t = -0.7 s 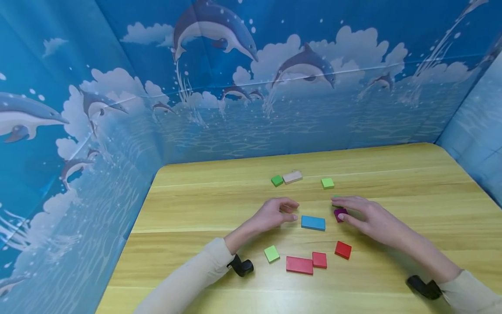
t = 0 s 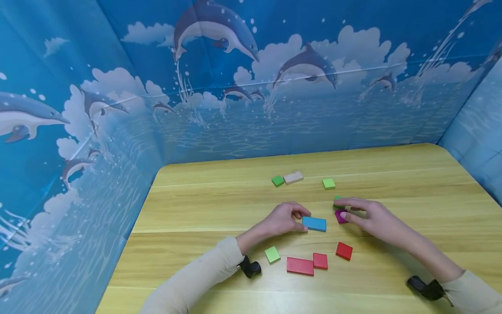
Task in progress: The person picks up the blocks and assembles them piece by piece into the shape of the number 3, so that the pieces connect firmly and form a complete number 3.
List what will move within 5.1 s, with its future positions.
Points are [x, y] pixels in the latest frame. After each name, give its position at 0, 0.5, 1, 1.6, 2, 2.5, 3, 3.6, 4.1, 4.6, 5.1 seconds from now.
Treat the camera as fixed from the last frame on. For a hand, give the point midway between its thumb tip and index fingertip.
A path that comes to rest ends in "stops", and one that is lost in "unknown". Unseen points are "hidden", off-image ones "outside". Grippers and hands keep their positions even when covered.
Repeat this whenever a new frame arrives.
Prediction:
blue rectangular block: [315, 223] [314, 223] [314, 223] [312, 223] [307, 217] [293, 213] [284, 210] stops
purple square block: [342, 216] [342, 216] [343, 217] [343, 217] [343, 217] [343, 216] [342, 216] [342, 216] [342, 217] [333, 212] [322, 209]
left hand: [317, 223] [317, 224] [317, 224] [315, 223] [310, 217] [297, 213] [288, 211] stops
right hand: [344, 209] [348, 215] [350, 217] [350, 218] [350, 218] [350, 218] [350, 218] [350, 218] [350, 219] [341, 213] [329, 211]

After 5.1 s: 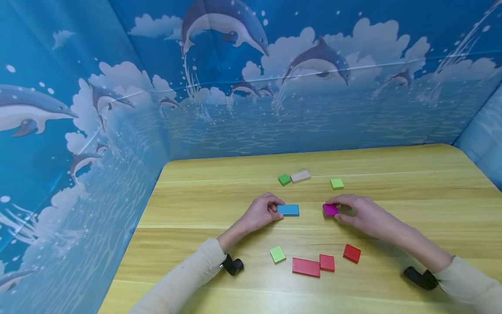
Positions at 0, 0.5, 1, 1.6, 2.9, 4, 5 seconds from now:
purple square block: [330, 210] [318, 208] [311, 209] [305, 209] stops
right hand: [338, 212] [326, 210] [318, 210] [312, 211] [320, 202] [353, 199] [355, 204]

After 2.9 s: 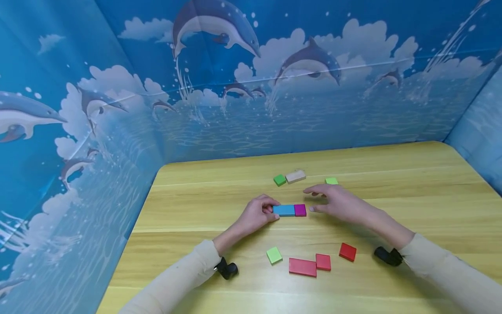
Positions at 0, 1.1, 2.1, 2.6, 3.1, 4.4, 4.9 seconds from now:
green square block: [342, 198] [342, 198] [342, 201] [336, 200] [324, 199] [305, 196] [301, 198]
right hand: [314, 202] [347, 198] [349, 202] [344, 200] [333, 199] [313, 196] [309, 199]

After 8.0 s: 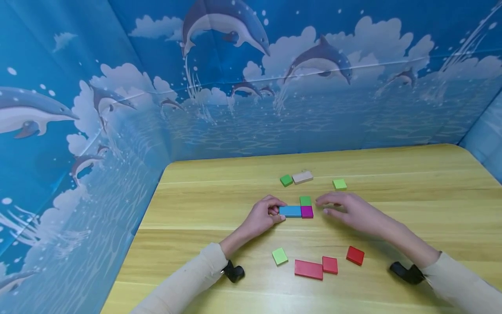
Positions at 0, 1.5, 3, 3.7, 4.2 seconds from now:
dark red square block: [355, 255] [355, 255] [354, 252] [345, 243] [334, 235]
right hand: [327, 209] [351, 242] [359, 254] [351, 244] [341, 236]

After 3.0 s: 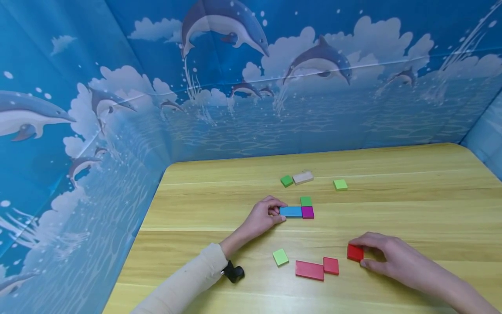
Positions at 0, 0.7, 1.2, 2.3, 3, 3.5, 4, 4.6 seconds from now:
dark red square block: [355, 253] [346, 244] [336, 236] [319, 228] [311, 228] [311, 228] [310, 224] [309, 222]
right hand: [361, 255] [352, 245] [342, 237] [327, 228] [319, 228] [319, 229] [319, 225] [319, 222]

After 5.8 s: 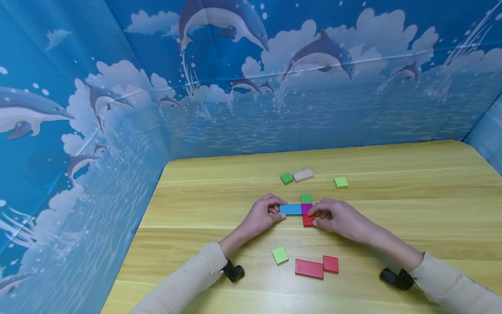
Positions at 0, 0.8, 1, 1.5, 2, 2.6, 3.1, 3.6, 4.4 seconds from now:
light red square block: [330, 263] [330, 263] [330, 263] [330, 263] [330, 263] [332, 264] [330, 254] [324, 244] [315, 236]
right hand: [319, 220] [323, 220] [326, 225] [331, 241] [336, 262] [336, 269] [335, 257] [331, 245] [322, 236]

